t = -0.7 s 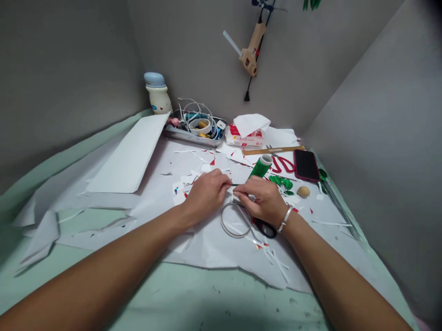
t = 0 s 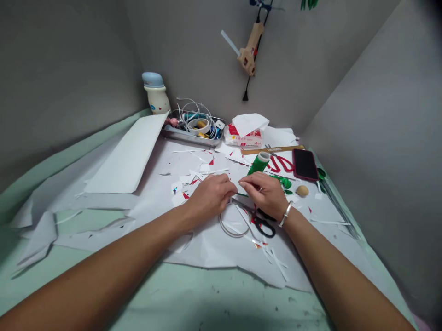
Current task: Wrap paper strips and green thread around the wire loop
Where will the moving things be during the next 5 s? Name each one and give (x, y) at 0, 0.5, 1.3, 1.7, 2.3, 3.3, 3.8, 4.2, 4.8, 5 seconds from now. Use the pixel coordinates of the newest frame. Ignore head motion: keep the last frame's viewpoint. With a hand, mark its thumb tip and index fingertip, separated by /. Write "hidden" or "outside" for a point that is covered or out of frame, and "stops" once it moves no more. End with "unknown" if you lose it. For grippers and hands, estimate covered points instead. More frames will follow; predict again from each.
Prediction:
green thread-wrapped paper strip on wire: (240, 194) (236, 189) (240, 182) (244, 194) (244, 191) (244, 194) (241, 195) (236, 182) (238, 178) (237, 178)
left hand: (231, 192)/(236, 195) (230, 190)/(235, 193) (231, 184)/(235, 186) (235, 191)/(239, 194) (235, 189)/(240, 191) (236, 194)/(241, 196) (233, 192)/(238, 196) (229, 184)/(233, 186) (233, 183)/(234, 184) (233, 183)/(234, 185)
right hand: (242, 186)/(238, 189) (240, 188)/(236, 190) (241, 189)/(237, 191) (245, 183)/(241, 186) (245, 184)/(241, 186) (246, 183)/(241, 186) (242, 187)/(238, 189) (237, 194)/(233, 197) (238, 194)/(235, 199) (240, 193)/(234, 189)

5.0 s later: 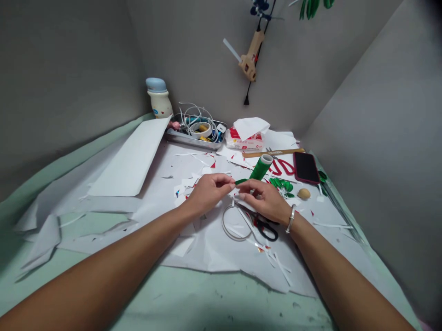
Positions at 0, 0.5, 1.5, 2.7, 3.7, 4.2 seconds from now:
green thread-wrapped paper strip on wire: (240, 181) (240, 182) (241, 184) (241, 181) (237, 181) (238, 193)
left hand: (235, 186)/(236, 188) (234, 186)/(235, 186) (233, 188)/(236, 189) (231, 192)/(238, 176) (229, 185)/(231, 187) (232, 194)/(236, 197)
right hand: (242, 196)/(236, 192) (249, 187)/(242, 175) (239, 188)/(237, 186) (243, 182)/(245, 188) (236, 190)/(235, 193) (243, 188)/(240, 191)

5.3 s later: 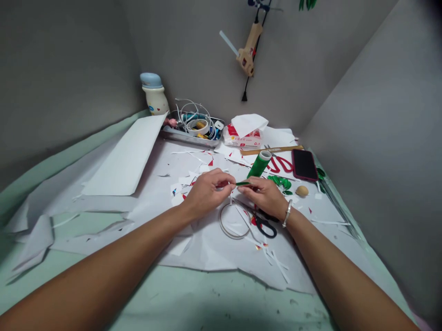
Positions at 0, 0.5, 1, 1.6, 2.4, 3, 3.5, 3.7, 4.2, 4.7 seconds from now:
green thread-wrapped paper strip on wire: (240, 184) (244, 192) (244, 196) (244, 194) (235, 181) (234, 182) (236, 179) (239, 194) (236, 191) (235, 189)
left hand: (232, 186)/(236, 187) (236, 193)/(240, 195) (235, 195)/(239, 197) (235, 194)/(240, 196) (227, 185)/(232, 187) (227, 186)/(231, 187) (228, 184)/(232, 185) (232, 194)/(237, 195) stops
right hand: (241, 190)/(238, 193) (244, 186)/(242, 188) (245, 184)/(242, 187) (243, 185)/(240, 189) (236, 198)/(232, 200) (236, 198)/(232, 199) (236, 198)/(232, 198) (242, 188)/(238, 190) (242, 189)/(238, 191) (241, 191)/(236, 193)

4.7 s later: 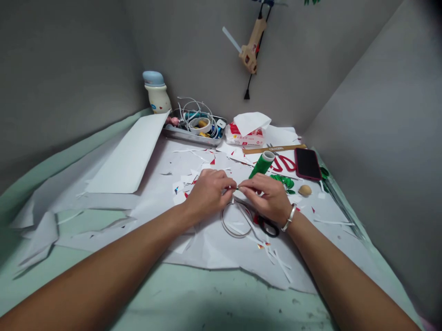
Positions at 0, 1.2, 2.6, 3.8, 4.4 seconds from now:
green thread-wrapped paper strip on wire: (238, 188) (247, 194) (238, 178) (245, 197) (246, 194)

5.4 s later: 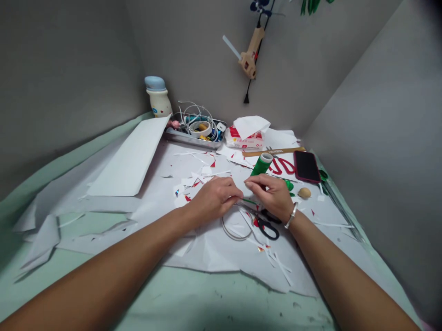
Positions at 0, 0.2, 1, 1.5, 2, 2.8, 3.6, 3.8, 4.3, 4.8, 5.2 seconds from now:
green thread-wrapped paper strip on wire: (247, 200) (240, 180) (244, 201) (239, 193) (244, 187) (241, 197) (248, 193) (239, 180) (247, 190) (248, 198) (244, 199)
left hand: (238, 197)/(243, 200) (233, 184)/(236, 186) (236, 196)/(241, 200) (233, 193)/(237, 196) (237, 190)/(239, 192) (233, 196)/(239, 199) (238, 196)/(243, 198) (231, 185)/(235, 186) (236, 191)/(241, 192) (238, 196)/(244, 198) (235, 196)/(240, 199)
right hand: (248, 185)/(244, 187) (241, 195)/(237, 197) (246, 189)/(242, 191) (243, 192)/(239, 194) (247, 190)/(241, 192) (243, 192)/(239, 195) (246, 186)/(243, 189) (239, 196)/(235, 197) (245, 187)/(242, 190) stops

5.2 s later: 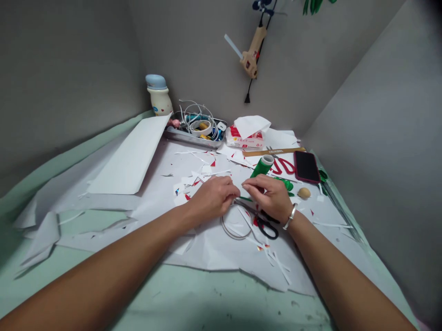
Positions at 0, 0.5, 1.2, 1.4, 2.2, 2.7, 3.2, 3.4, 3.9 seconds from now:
green thread-wrapped paper strip on wire: (244, 199) (243, 197) (247, 198) (238, 179) (244, 196) (241, 193) (235, 189) (247, 194) (246, 197)
left hand: (235, 195)/(240, 198) (234, 194)/(239, 197) (236, 195)/(242, 198) (230, 183)/(234, 185) (234, 194)/(240, 197) (233, 192)/(238, 196) (229, 189)/(235, 191) (236, 192)/(243, 195) (235, 194)/(241, 197)
right hand: (246, 188)/(242, 190) (245, 188)/(242, 190) (248, 184)/(245, 187) (239, 197)/(235, 199) (247, 186)/(242, 188) (244, 190)/(240, 191) (240, 195)/(235, 197) (247, 185)/(243, 188) (248, 185)/(243, 187)

